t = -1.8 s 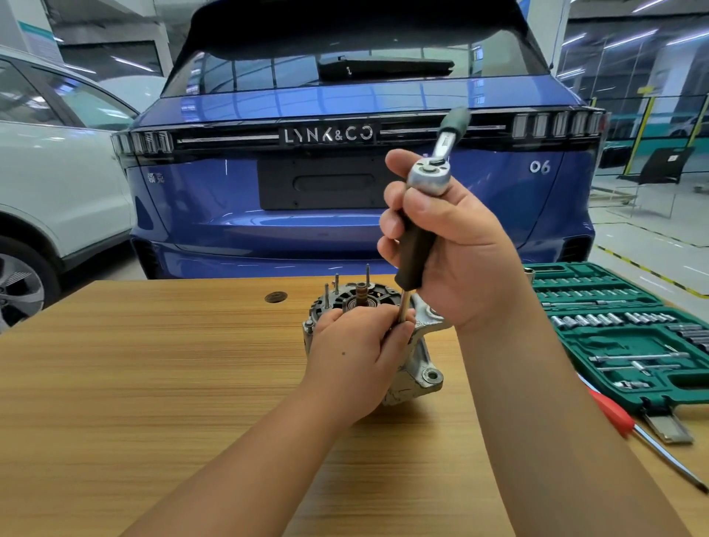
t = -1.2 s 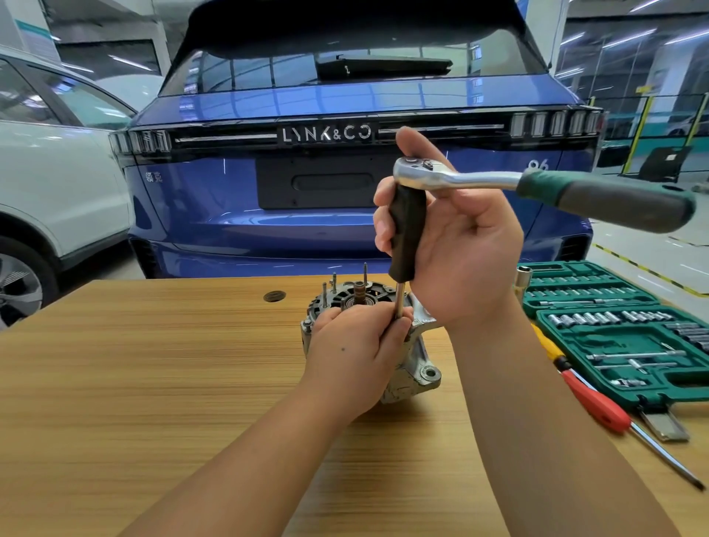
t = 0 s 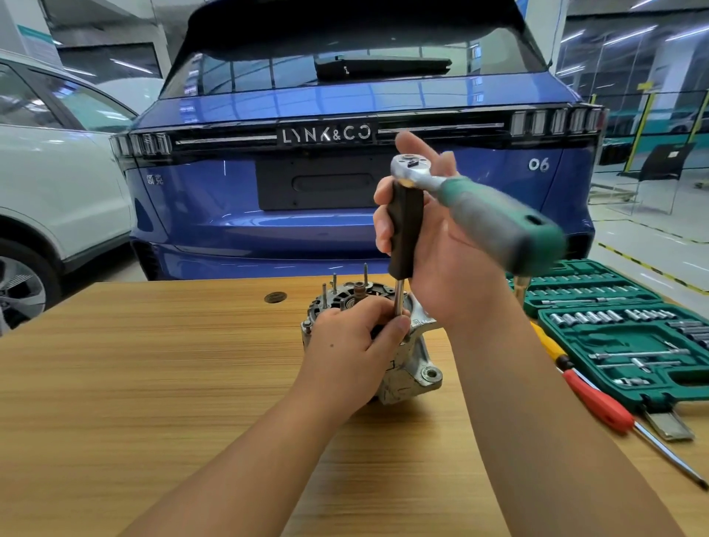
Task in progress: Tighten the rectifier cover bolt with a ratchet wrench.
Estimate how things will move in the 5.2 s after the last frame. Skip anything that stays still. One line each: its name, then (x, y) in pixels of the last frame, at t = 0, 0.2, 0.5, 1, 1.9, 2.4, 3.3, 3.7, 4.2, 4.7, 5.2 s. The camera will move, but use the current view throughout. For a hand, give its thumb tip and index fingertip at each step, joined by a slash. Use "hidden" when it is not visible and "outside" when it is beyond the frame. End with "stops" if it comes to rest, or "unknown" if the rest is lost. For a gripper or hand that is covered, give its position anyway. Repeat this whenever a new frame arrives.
green-handled ratchet wrench with black extension: (449, 194) (433, 164) (492, 175) (478, 185) (449, 206) (489, 178) (498, 185) (429, 217) (459, 161) (483, 189) (446, 167)
right hand: (414, 155)/(390, 145) (406, 161)/(408, 187) (393, 181)/(406, 131) (445, 155)/(384, 156) (418, 163)/(377, 139) (385, 189)/(404, 138) (393, 180)/(413, 135) (410, 170)/(376, 145) (385, 191)/(396, 147) (444, 163)/(381, 148) (388, 190)/(393, 154)

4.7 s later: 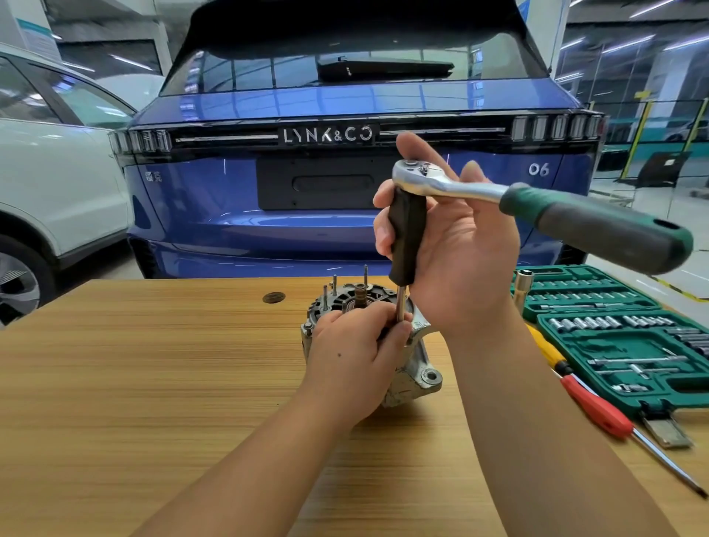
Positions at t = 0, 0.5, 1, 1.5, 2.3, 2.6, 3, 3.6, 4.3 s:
green-handled ratchet wrench with black extension: (487, 193) (450, 170) (448, 219) (462, 171) (400, 226) (451, 170) (495, 205) (451, 173) (422, 230)
left hand: (402, 313)/(411, 319) (409, 312)/(415, 321) (404, 312)/(395, 350) (407, 312)/(413, 321) (406, 313)/(410, 328) (406, 312)/(413, 317) (405, 313)/(410, 328) (406, 316)/(414, 323) (403, 314)/(406, 333)
right hand: (449, 166)/(385, 149) (391, 192)/(397, 156) (402, 193)/(382, 142) (402, 177)/(402, 159) (407, 170)/(388, 153) (394, 186)/(395, 153) (395, 195)/(392, 138) (403, 169)/(407, 188) (409, 174)/(380, 147)

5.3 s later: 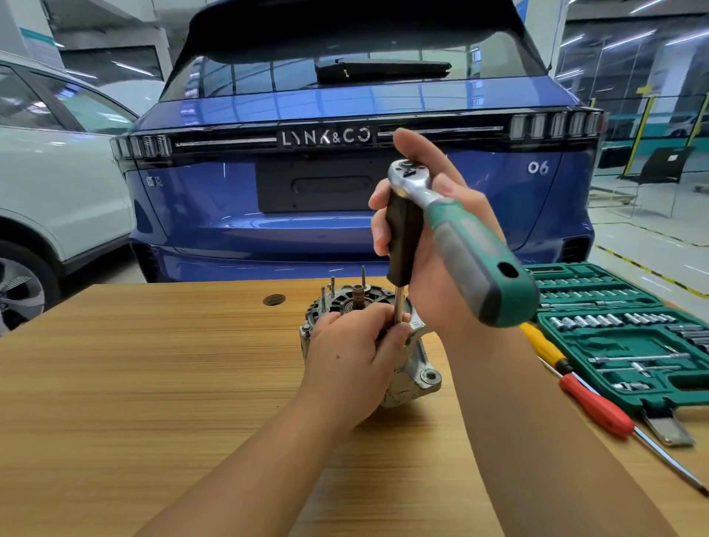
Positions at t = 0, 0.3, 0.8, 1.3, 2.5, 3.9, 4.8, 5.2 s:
green-handled ratchet wrench with black extension: (443, 216) (370, 164) (410, 229) (393, 232) (427, 164) (455, 171) (332, 207) (459, 166)
left hand: (403, 314)/(406, 341) (404, 315)/(410, 322) (402, 314)/(404, 332) (403, 313)/(405, 326) (409, 315)/(414, 316) (408, 315)/(415, 326) (403, 314)/(397, 352) (406, 314)/(408, 347)
right hand: (412, 182)/(383, 141) (398, 167)/(394, 180) (385, 204)/(385, 144) (397, 176)/(383, 156) (400, 170)/(404, 187) (408, 163)/(415, 188) (369, 173)/(382, 148) (384, 188)/(392, 152)

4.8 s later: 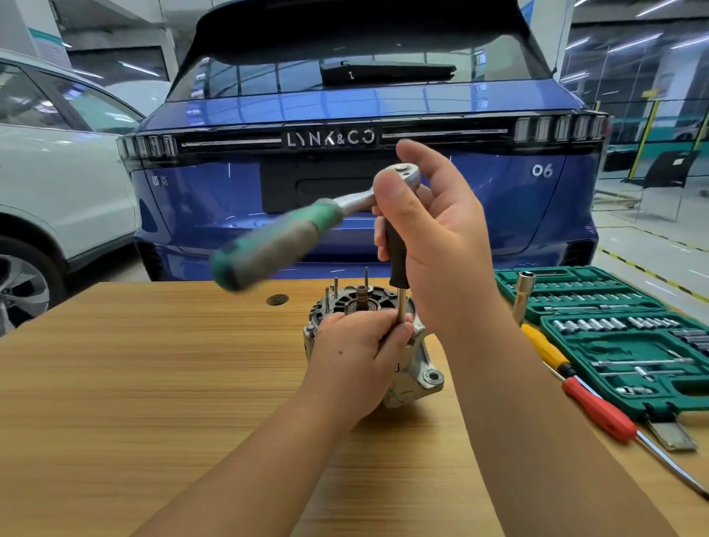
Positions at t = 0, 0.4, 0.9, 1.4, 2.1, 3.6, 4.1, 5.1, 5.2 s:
green-handled ratchet wrench with black extension: (338, 208) (464, 169) (391, 225) (440, 171) (476, 223) (446, 172) (523, 204) (544, 214) (545, 213)
silver car alternator: (402, 358) (401, 359) (402, 358) (400, 359) (403, 359) (402, 359) (404, 361) (371, 344) (371, 344)
left hand: (407, 315)/(401, 352) (409, 316)/(411, 347) (407, 314)/(403, 345) (407, 315)/(414, 343) (409, 311)/(410, 346) (406, 313)/(416, 326) (407, 313)/(415, 331) (310, 277)/(335, 288) (306, 280)/(332, 290)
right hand: (376, 176)/(388, 150) (390, 190)/(398, 155) (410, 164)/(387, 152) (399, 193)/(405, 163) (434, 152)/(378, 158) (390, 195)/(403, 168) (399, 177)/(404, 157) (408, 163)/(415, 146) (408, 163)/(415, 147)

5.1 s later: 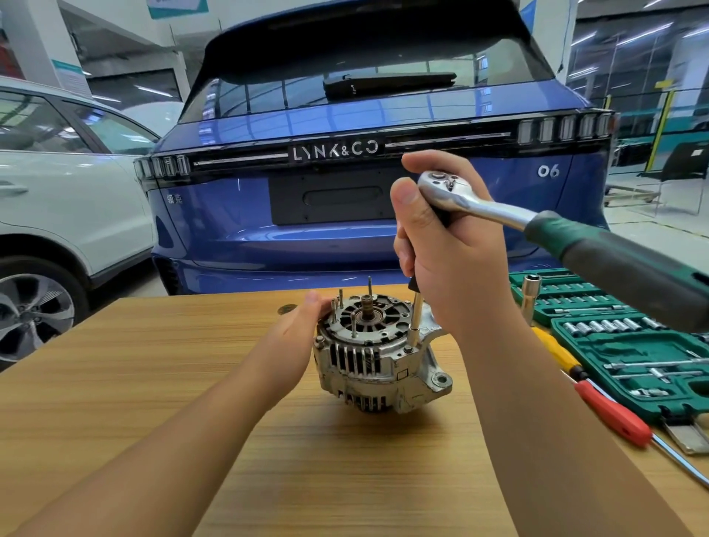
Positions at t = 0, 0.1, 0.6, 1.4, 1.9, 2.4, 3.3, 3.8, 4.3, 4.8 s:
green-handled ratchet wrench with black extension: (532, 224) (533, 223) (560, 214) (539, 220) (475, 175) (387, 175) (396, 176) (288, 194) (384, 206) (354, 221)
silver car alternator: (377, 352) (377, 352) (376, 348) (372, 348) (374, 346) (375, 345) (376, 356) (371, 362) stops
left hand: (315, 289)/(341, 298) (312, 292)/(338, 300) (366, 354)/(357, 336) (393, 357)/(361, 339) (389, 358)/(359, 340) (386, 354)/(357, 343) (391, 316)/(407, 325) (392, 319)/(408, 337) (396, 322)/(408, 335) (391, 324)/(409, 324)
right hand: (400, 180)/(405, 165) (400, 180)/(405, 165) (407, 171)/(409, 163) (453, 163)/(403, 180) (397, 172)/(378, 187) (382, 170)/(369, 194) (367, 170)/(344, 166) (295, 171)/(320, 210) (366, 162)/(355, 174) (327, 189)/(311, 191)

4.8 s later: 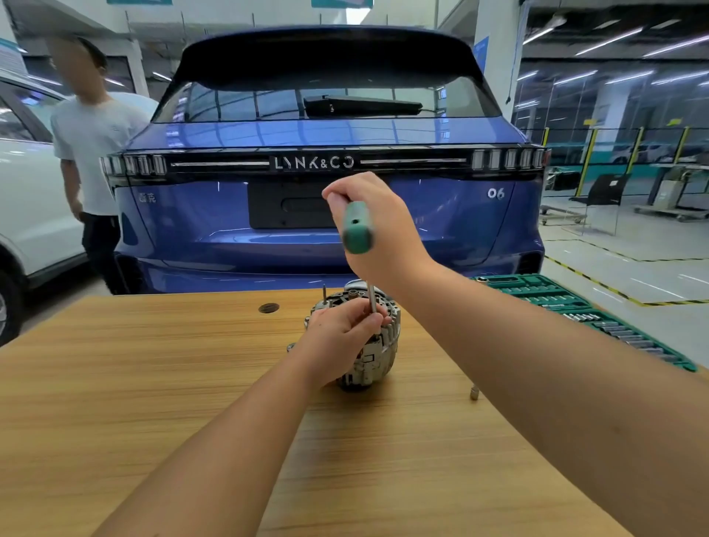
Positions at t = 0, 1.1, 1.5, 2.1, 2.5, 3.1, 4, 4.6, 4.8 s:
green-handled ratchet wrench with black extension: (357, 227) (378, 217) (383, 221) (320, 202) (384, 221) (337, 203) (385, 216) (349, 198) (340, 201)
right hand: (337, 202)/(324, 202) (360, 188)/(352, 193) (358, 193)/(343, 186) (336, 196)/(331, 165) (365, 195)/(362, 212) (357, 206)/(341, 199) (365, 188)/(357, 197) (354, 205)/(350, 198) (328, 212)/(338, 207)

